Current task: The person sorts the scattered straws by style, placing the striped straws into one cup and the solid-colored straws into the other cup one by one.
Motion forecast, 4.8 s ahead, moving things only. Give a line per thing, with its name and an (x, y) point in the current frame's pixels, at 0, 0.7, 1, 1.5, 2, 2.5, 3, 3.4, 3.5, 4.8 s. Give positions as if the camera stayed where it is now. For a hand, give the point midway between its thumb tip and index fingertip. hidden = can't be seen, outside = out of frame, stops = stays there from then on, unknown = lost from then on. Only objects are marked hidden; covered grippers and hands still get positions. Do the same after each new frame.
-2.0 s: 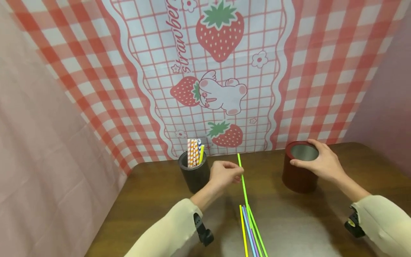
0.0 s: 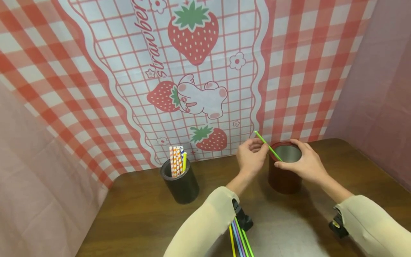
yellow straw: (232, 241) (232, 241) (232, 241) (232, 241) (232, 241) (228, 243) (229, 240) (244, 209) (248, 201) (256, 140)
left hand: (269, 143) (263, 159) (250, 175) (234, 200) (233, 218) (233, 220) (232, 212) (239, 177) (241, 169) (243, 125)

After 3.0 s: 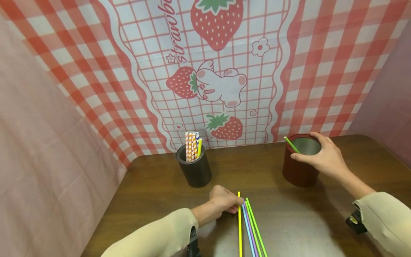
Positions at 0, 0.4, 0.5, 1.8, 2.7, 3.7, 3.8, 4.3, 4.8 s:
yellow straw: (240, 226) (258, 199) (263, 191) (276, 132) (295, 146) stops
left hand: (244, 201) (254, 167) (257, 160) (262, 116) (289, 137) (256, 181) (251, 186) (248, 202) (249, 204)

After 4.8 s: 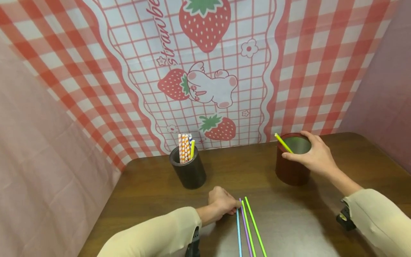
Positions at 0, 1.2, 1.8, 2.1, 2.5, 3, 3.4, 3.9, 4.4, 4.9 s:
light blue straw: (239, 232) (271, 152) (268, 132) (273, 137) (281, 142) stops
purple straw: (246, 229) (246, 229) (246, 229) (246, 229) (246, 229) (246, 229) (246, 229) (246, 229) (244, 229) (234, 232)
left hand: (243, 204) (250, 120) (245, 110) (255, 117) (273, 132) (278, 142) (264, 168) (245, 205) (245, 205) (242, 206)

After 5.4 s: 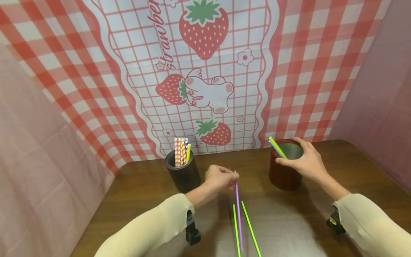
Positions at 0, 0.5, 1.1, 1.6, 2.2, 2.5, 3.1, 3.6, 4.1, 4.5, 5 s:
purple straw: (239, 212) (262, 144) (261, 135) (269, 142) (276, 149) stops
green straw: (236, 232) (236, 232) (236, 232) (236, 232) (236, 232) (236, 232) (236, 232) (236, 232) (241, 231) (238, 232) (243, 221)
left hand: (241, 176) (246, 122) (245, 116) (260, 130) (271, 147) (270, 148) (256, 166) (239, 203) (241, 213) (240, 214) (244, 191)

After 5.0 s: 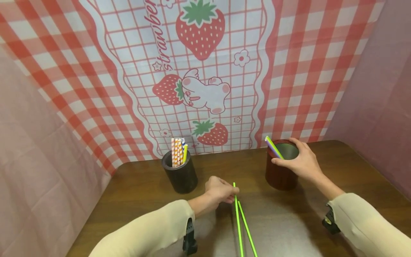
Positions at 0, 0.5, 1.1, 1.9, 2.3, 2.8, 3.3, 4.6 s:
green straw: (238, 221) (248, 193) (251, 157) (256, 136) (265, 143) (274, 149) stops
left hand: (241, 190) (245, 162) (242, 132) (243, 117) (257, 129) (270, 144) (267, 155) (244, 203)

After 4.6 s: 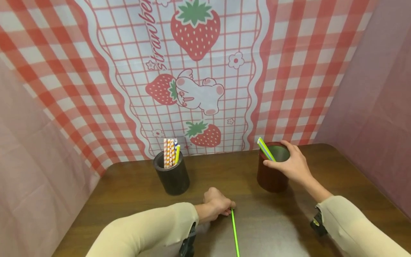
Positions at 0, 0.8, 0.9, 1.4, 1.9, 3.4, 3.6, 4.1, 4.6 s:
green straw: (235, 233) (237, 228) (238, 224) (245, 192) (248, 162) (260, 146) (262, 149) (265, 152) (264, 152)
left hand: (235, 205) (236, 193) (236, 187) (236, 155) (234, 129) (249, 128) (252, 133) (262, 146) (260, 145)

